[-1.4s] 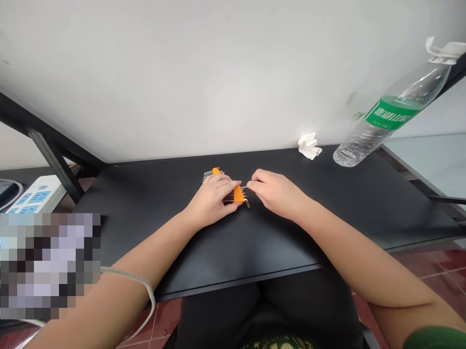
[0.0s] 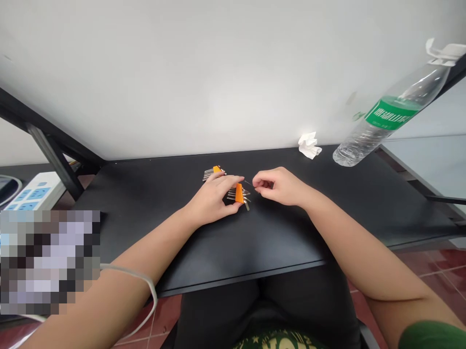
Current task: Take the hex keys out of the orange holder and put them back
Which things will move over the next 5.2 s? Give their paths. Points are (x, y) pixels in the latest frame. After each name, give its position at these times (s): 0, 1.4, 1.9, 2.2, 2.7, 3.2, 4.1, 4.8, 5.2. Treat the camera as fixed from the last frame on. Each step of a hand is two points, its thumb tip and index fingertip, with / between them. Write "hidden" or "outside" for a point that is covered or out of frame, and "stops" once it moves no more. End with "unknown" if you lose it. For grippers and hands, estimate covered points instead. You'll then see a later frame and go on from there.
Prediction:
orange hex key holder: (239, 194) (242, 196) (243, 195) (245, 200) (245, 199) (243, 200) (232, 185) stops
largest silver hex key: (240, 201) (244, 203) (244, 202) (246, 207) (247, 206) (245, 207) (237, 192) (249, 191) (249, 190)
left hand: (238, 201)/(245, 180) (241, 200)/(247, 186) (243, 201)/(247, 184) (245, 205)/(250, 190) (246, 205)/(250, 188) (247, 209)/(250, 192) (235, 193)/(232, 177) (235, 191)/(235, 175) (231, 190)/(232, 176)
right hand: (262, 190)/(257, 192) (247, 183)/(249, 187) (243, 186)/(250, 196) (244, 190)/(253, 199) (245, 191)/(251, 197) (249, 194)/(249, 199) (243, 195)/(245, 191) (248, 190)/(247, 187) (263, 177)/(256, 175)

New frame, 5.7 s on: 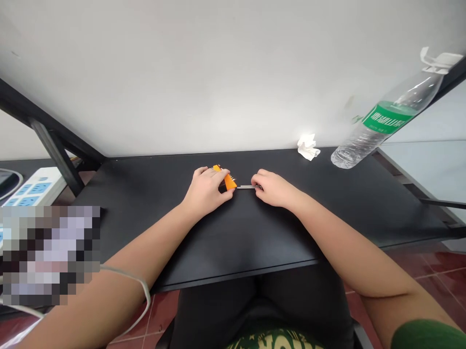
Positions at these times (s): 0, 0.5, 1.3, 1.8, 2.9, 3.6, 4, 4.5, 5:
orange hex key holder: (230, 181) (235, 185) (232, 183) (239, 187) (231, 184) stops
medium silver hex key: hidden hidden hidden (242, 184) (250, 186) (252, 185) (250, 186) (251, 186) hidden
left hand: (231, 189)/(232, 175) (235, 192)/(237, 178) (233, 190)/(234, 175) (238, 193)/(241, 180) (231, 190)/(233, 176) stops
right hand: (259, 189)/(255, 191) (252, 183)/(247, 184) (253, 188)/(253, 188) (249, 186)/(246, 187) (258, 191)/(259, 191) (267, 184)/(264, 189) (260, 189)/(262, 192) (252, 198)/(257, 194) (261, 186)/(260, 191)

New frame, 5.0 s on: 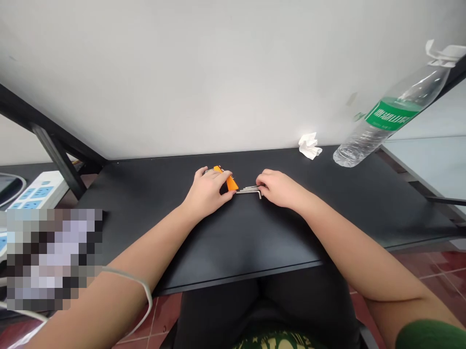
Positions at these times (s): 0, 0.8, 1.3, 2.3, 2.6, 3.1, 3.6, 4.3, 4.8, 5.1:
orange hex key holder: (232, 183) (234, 184) (242, 190) (242, 189) (239, 189) (233, 185) (239, 188) (237, 189) (235, 187) (235, 187)
small silver hex key: hidden hidden hidden (245, 183) (248, 181) (258, 184) hidden hidden hidden hidden
left hand: (232, 190)/(233, 176) (233, 191)/(235, 177) (242, 195)/(244, 183) (240, 193)/(244, 181) (237, 193)/(242, 180) (233, 191)/(235, 178) (239, 194)/(239, 180) (236, 194)/(239, 182) (235, 193)/(235, 179) (234, 193)/(235, 179)
right hand: (262, 186)/(261, 191) (257, 191)/(259, 192) (243, 187)/(245, 189) (247, 187)/(248, 193) (256, 186)/(257, 189) (266, 182)/(269, 185) (254, 183)/(248, 183) (266, 182)/(267, 187) (261, 185)/(261, 184) (255, 195)/(259, 192)

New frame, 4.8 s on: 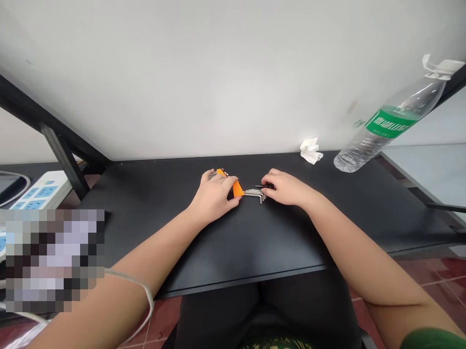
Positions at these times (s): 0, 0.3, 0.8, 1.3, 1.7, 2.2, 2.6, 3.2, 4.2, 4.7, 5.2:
thinnest silver hex key: hidden hidden (247, 184) (262, 184) (262, 188) hidden hidden hidden hidden hidden hidden
right hand: (263, 189)/(263, 187) (257, 198)/(261, 195) (252, 187)/(249, 188) (272, 186)/(271, 189) (274, 188)/(277, 192) (257, 199)/(260, 196) (263, 190)/(265, 187) (263, 189)/(265, 193) (260, 191)/(255, 195) (261, 188)/(254, 192) (262, 189)/(258, 195)

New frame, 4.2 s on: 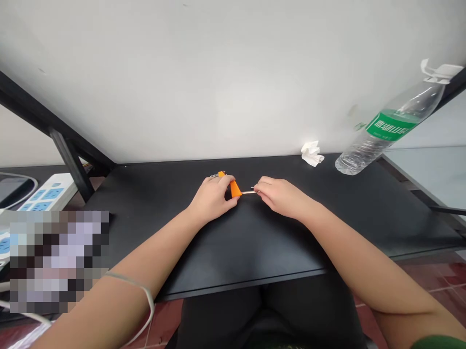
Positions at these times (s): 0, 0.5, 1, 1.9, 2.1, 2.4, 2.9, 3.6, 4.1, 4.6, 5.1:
largest silver hex key: (250, 193) (251, 191) (252, 195) (253, 196) (245, 203) (240, 198) stops
large silver hex key: hidden hidden hidden hidden hidden (261, 186) (254, 194) (250, 197) (240, 195) stops
medium silver hex key: hidden hidden hidden hidden hidden hidden hidden hidden (262, 185) (264, 184) (251, 191)
left hand: (236, 197)/(236, 183) (238, 198)/(238, 185) (240, 201)/(240, 187) (243, 201)/(240, 187) (244, 202)/(243, 189) (241, 199)/(240, 185) stops
right hand: (262, 193)/(258, 197) (263, 190)/(257, 194) (265, 191)/(260, 197) (263, 193)/(257, 199) (256, 203)/(247, 201) (274, 186)/(272, 189) (268, 197)/(267, 199) (258, 197)/(252, 201) (272, 184)/(270, 187) (272, 189)/(270, 191) (261, 194)/(261, 198)

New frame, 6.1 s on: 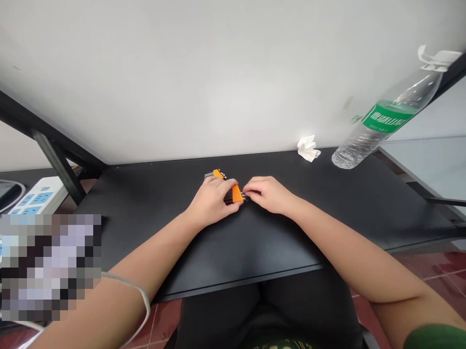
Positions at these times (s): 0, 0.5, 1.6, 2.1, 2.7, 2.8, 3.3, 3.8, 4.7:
medium silver hex key: hidden (261, 180) (245, 189) (243, 194) hidden hidden hidden hidden hidden
small silver hex key: hidden hidden hidden hidden hidden hidden (265, 180) (260, 192) (243, 189)
right hand: (251, 191)/(245, 197) (271, 185)/(271, 190) (256, 189)/(252, 194) (251, 196)/(244, 201) (243, 198)/(244, 200) (242, 199)/(244, 201) (275, 181)/(273, 183) (268, 197)/(270, 198) (258, 190)/(244, 192)

